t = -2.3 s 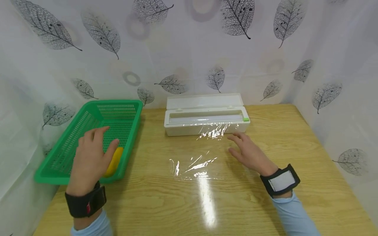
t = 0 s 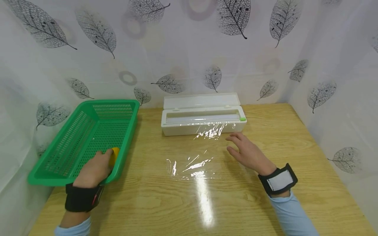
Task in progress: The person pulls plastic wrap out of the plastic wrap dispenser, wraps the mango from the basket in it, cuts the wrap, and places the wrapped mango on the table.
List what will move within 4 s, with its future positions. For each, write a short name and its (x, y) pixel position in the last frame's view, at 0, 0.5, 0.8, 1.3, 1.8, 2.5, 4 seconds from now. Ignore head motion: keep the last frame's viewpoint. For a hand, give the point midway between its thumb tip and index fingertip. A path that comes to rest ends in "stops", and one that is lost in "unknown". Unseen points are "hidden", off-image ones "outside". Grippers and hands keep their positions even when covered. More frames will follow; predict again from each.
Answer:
yellow mango: (113, 158) (114, 158) (114, 158) (115, 158) (115, 156) (111, 150) (148, 130)
left hand: (110, 159) (110, 158) (110, 158) (109, 157) (110, 156) (106, 152) (145, 141)

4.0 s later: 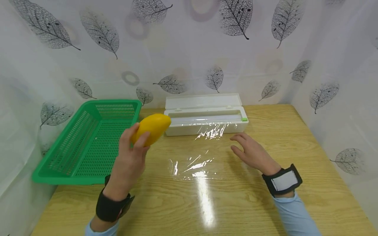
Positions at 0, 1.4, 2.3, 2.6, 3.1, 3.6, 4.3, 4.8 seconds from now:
yellow mango: (151, 129) (207, 135) (207, 143) stops
left hand: (147, 140) (198, 141) (203, 146) (202, 146) (202, 145) (187, 140) (171, 135) (174, 138)
right hand: (231, 143) (232, 143) (232, 143) (232, 144) (232, 144) (233, 143) (238, 126) (233, 132)

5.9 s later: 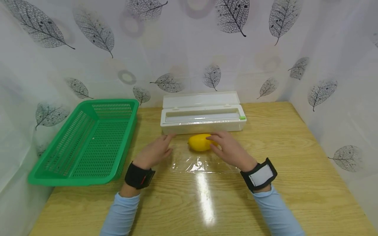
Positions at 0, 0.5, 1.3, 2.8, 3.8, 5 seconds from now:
clear plastic wrap sheet: (203, 155) (203, 155) (203, 155) (199, 155) (202, 147) (209, 149)
left hand: (173, 143) (173, 152) (177, 157) (170, 163) (183, 145) (208, 132)

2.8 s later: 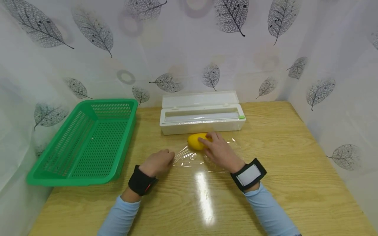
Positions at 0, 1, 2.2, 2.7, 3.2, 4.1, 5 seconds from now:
clear plastic wrap sheet: (198, 154) (201, 147) (209, 148) (208, 148) (208, 148) stops
left hand: (170, 162) (182, 145) (208, 131) (209, 132) (209, 138) (206, 142) (207, 143)
right hand: (202, 145) (201, 145) (205, 145) (207, 146) (208, 144) (211, 145) (213, 145)

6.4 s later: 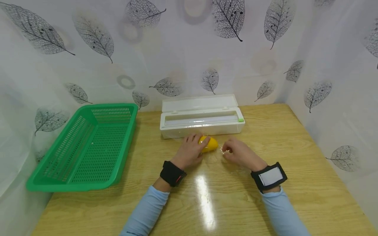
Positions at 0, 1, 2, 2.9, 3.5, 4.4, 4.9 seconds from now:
clear plastic wrap sheet: (216, 149) (218, 150) (212, 141) (207, 143) stops
right hand: (224, 154) (239, 171) (226, 131) (205, 124) (206, 127) (213, 145) (213, 145)

